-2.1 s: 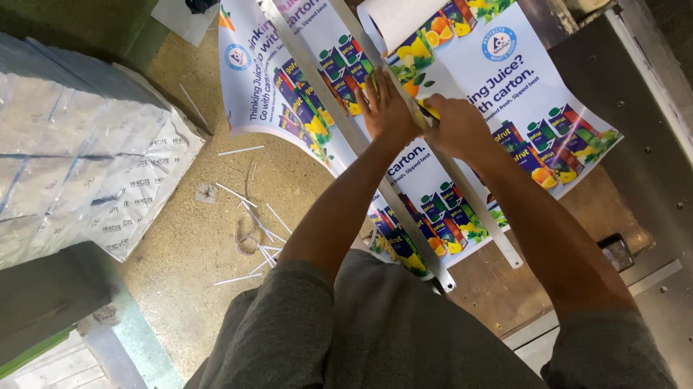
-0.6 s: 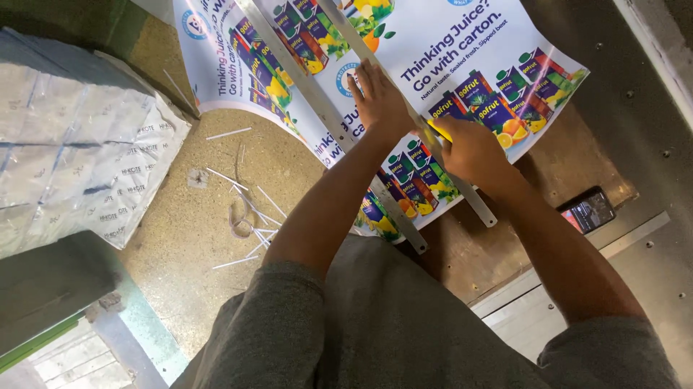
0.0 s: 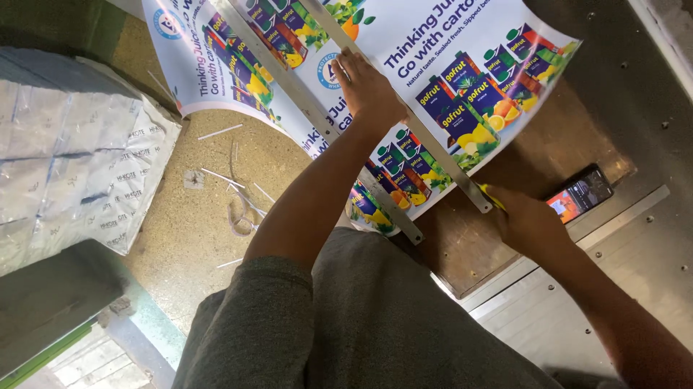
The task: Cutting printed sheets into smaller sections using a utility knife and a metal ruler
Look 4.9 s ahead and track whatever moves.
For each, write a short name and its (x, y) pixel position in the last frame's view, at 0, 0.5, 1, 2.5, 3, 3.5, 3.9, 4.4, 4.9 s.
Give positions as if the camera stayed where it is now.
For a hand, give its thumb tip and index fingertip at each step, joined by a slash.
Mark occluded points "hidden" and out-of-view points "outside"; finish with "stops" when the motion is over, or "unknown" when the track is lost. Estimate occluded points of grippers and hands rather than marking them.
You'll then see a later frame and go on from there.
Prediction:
yellow utility knife: (493, 198) (536, 153) (414, 67) (480, 329) (457, 192) (453, 186) (455, 198) (473, 176) (490, 176)
long steel ruler: (388, 95) (364, 75) (327, 29) (361, 60) (367, 54) (347, 29) (326, 30) (324, 31) (360, 26)
large printed juice advert sheet: (292, 86) (292, 86) (292, 86) (292, 86) (292, 86) (321, 94) (315, 81) (310, 76) (331, 70)
left hand: (408, 121)/(358, 53) (404, 122)/(351, 54) outside (440, 290)/(467, 288) (287, 33)/(302, 10) outside outside outside outside
right hand: (498, 214)/(484, 189) (513, 160)/(509, 147) (375, 72)/(425, 59) (507, 328)/(513, 317) (463, 197)/(470, 183) (446, 197)/(466, 181) (451, 192)/(464, 181) (453, 169)/(461, 175) (473, 168)/(486, 172)

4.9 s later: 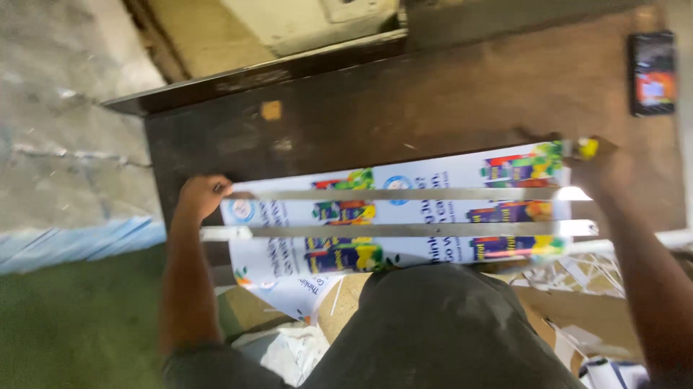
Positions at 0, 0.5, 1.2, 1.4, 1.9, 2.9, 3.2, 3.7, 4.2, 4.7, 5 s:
yellow utility knife: (588, 148) (578, 65) (487, 177) (493, 173) (491, 190) (539, 157) (564, 119) (574, 143) (616, 185) (603, 197) (601, 197)
long steel ruler: (401, 194) (386, 125) (379, 138) (379, 138) (379, 138) (379, 138) (383, 135) (406, 155) (428, 219) (410, 231) (403, 229)
long steel ruler with holes: (395, 230) (395, 230) (379, 167) (387, 166) (396, 181) (400, 259) (400, 264) (402, 253) (413, 262) (397, 263) (397, 263)
large printed juice advert sheet: (390, 216) (397, 190) (398, 199) stops
left hand: (228, 188)/(231, 190) (213, 127)/(222, 129) (321, 183)/(332, 159) (319, 166)/(324, 161) (326, 202)/(334, 176) (383, 272)/(377, 261) (473, 269)/(439, 234) (584, 247)/(575, 220) (478, 261)/(461, 246) (331, 232)/(289, 240) (313, 229)/(261, 248)
right hand: (565, 158)/(578, 148) (557, 74)/(576, 61) (483, 187)/(480, 163) (484, 195)/(484, 161) (493, 206)/(495, 181) (544, 162)/(542, 137) (566, 121)/(561, 100) (573, 163)/(573, 131) (614, 198)/(597, 172) (589, 201)/(588, 189) (581, 193)/(580, 184)

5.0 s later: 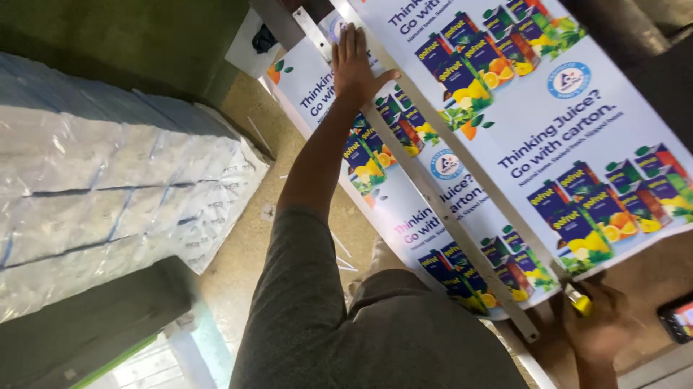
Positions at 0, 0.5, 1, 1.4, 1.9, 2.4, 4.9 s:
yellow utility knife: (579, 301) (569, 288) (563, 286) (560, 289) (572, 295) (569, 294) hidden
long steel ruler: (457, 149) (451, 122) (454, 123) (451, 127) (459, 154) (455, 156) (446, 161)
left hand: (399, 73)/(357, 28) (400, 69)/(360, 21) (396, 58)/(361, 12) (387, 63)/(354, 16) (393, 64)/(362, 12) (394, 64)/(367, 10) (403, 66)/(369, 13)
right hand: (571, 286)/(581, 281) (565, 285)/(579, 273) (567, 286)/(578, 270) (558, 275)/(571, 270) (571, 284)/(590, 275) (571, 278)/(585, 276) unknown

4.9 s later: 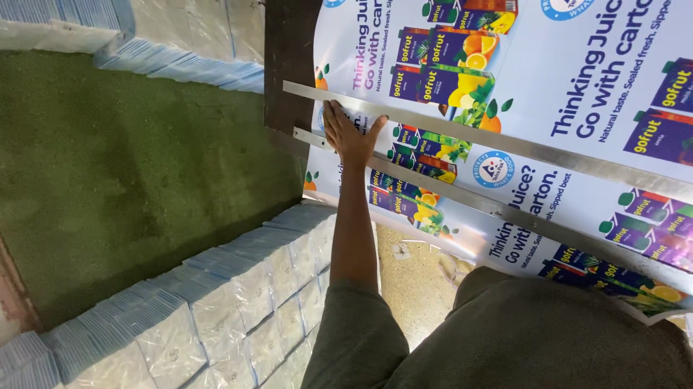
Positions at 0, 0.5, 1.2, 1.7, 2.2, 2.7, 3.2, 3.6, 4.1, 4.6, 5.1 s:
yellow utility knife: hidden hidden outside outside outside outside (419, 77) (310, 82) (316, 92) (334, 100) (387, 107)
long steel ruler: (509, 146) (515, 150) (521, 161) (511, 154) (506, 153) (469, 142) (448, 135) (425, 128) (418, 137) (425, 138) (445, 132)
left hand: (387, 117)/(332, 102) (389, 121)/(334, 105) (374, 131)/(328, 113) (376, 124)/(328, 104) (376, 121)/(327, 103) (378, 117)/(327, 102) (395, 126)/(325, 106) (394, 120)/(331, 102) (390, 128)/(325, 106) (391, 126)/(322, 107) (382, 112)/(332, 101)

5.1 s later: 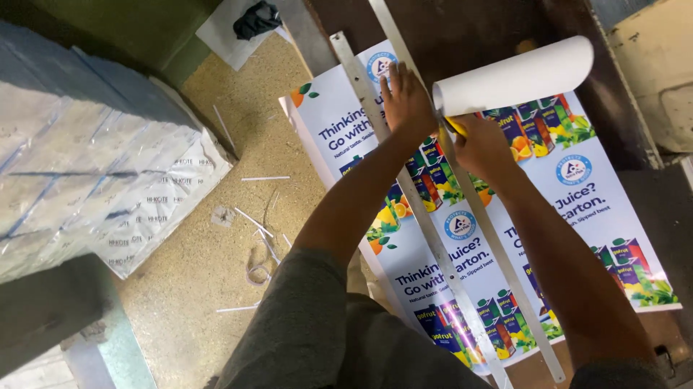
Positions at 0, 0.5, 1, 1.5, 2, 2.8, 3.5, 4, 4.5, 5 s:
yellow utility knife: (455, 126) (456, 126) (453, 126) (484, 174) (514, 231) (514, 232) (511, 229) (534, 264) (560, 325) (583, 383)
long steel ruler: (463, 182) (466, 188) (472, 202) (480, 210) (486, 219) (496, 233) (509, 245) (506, 239) (506, 248) (507, 252)
left hand: (433, 122)/(409, 68) (443, 143)/(436, 126) (456, 162)/(435, 122) (457, 171)/(435, 119) (472, 171)/(438, 128) (495, 249)/(478, 205) (518, 266)/(493, 224) (512, 268)/(489, 217) (507, 269)/(489, 212) (505, 272)/(485, 214)
right hand: (457, 138)/(450, 124) (458, 136)/(455, 123) (455, 140)/(451, 117) (490, 186)/(478, 168) (514, 243)/(508, 217) (517, 242)/(508, 227) (517, 239)/(509, 225) (535, 281)/(529, 264) (560, 339)/(550, 316) outside/(577, 366)

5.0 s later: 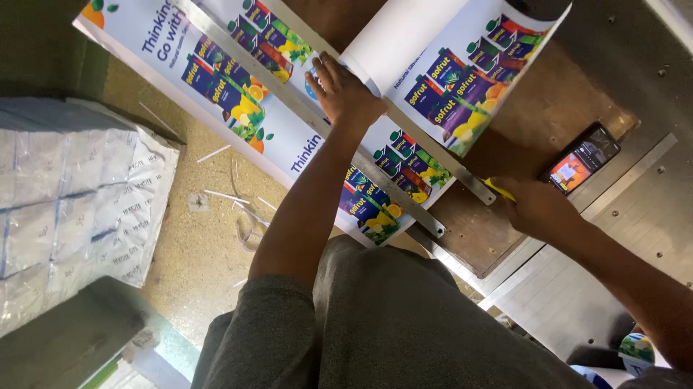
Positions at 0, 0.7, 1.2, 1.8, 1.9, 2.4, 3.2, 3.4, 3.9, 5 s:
yellow utility knife: (499, 190) (497, 143) (434, 85) (544, 342) (513, 344) (477, 284) (466, 176) (467, 178) (460, 252) (430, 352)
long steel ruler: (363, 84) (305, 41) (319, 65) (319, 65) (319, 65) (319, 65) (320, 50) (329, 58) (348, 108) (524, 305)
curling printed poster strip: (449, 59) (449, 59) (432, 10) outside (630, 293) stops
left hand: (383, 111)/(334, 58) (314, 58)/(313, 19) (396, 61)/(395, 9) (425, 332)/(460, 312) (393, 323)/(424, 306) (298, 230)/(308, 217) (246, 44)/(260, 22) (295, 44)/(310, 38) (323, 76)/(323, 71) (426, 330)/(457, 338)
right hand: (503, 204)/(492, 178) (473, 149)/(475, 146) (400, 59)/(413, 78) (586, 373)/(557, 342) (555, 360)/(538, 341) (467, 275)/(469, 268) (450, 193)/(479, 168) (458, 188)/(482, 172) (453, 250)/(467, 251) (425, 347)/(428, 359)

